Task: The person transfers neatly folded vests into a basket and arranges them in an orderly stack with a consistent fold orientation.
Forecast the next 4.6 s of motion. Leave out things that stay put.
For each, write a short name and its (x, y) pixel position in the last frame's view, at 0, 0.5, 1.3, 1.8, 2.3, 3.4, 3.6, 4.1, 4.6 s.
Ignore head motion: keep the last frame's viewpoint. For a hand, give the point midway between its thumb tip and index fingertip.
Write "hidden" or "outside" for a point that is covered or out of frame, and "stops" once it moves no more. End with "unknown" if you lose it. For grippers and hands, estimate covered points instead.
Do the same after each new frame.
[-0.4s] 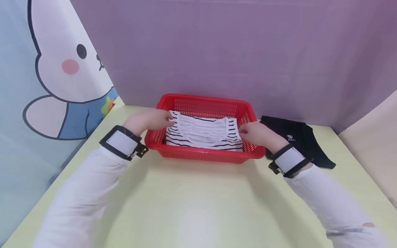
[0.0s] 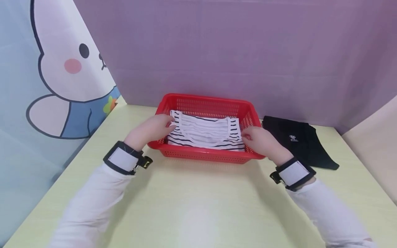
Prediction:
left hand: (173, 126) (175, 126) (181, 133) (198, 146) (212, 169) (267, 181) (273, 180) (281, 173) (280, 153)
right hand: (240, 139) (243, 134) (253, 142) (265, 151) (272, 149) (283, 151) (288, 150) (293, 152) (297, 152)

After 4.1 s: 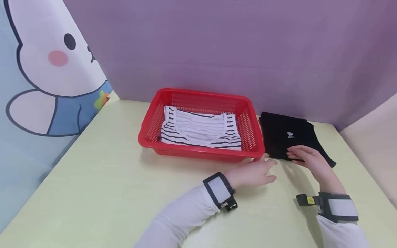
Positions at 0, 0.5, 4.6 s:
black vest with white logo: (292, 138) (292, 138) (295, 155)
left hand: (277, 171) (277, 151) (280, 149)

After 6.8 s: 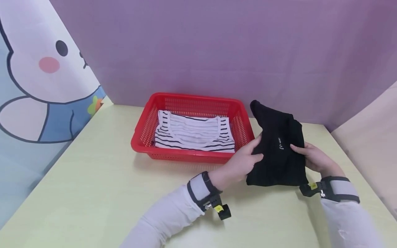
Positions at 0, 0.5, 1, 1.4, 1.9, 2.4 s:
black vest with white logo: (277, 148) (265, 148) (252, 149) (242, 148) (235, 155) (225, 147)
left hand: (264, 142) (244, 141) (229, 141) (215, 137) (208, 136) (198, 132)

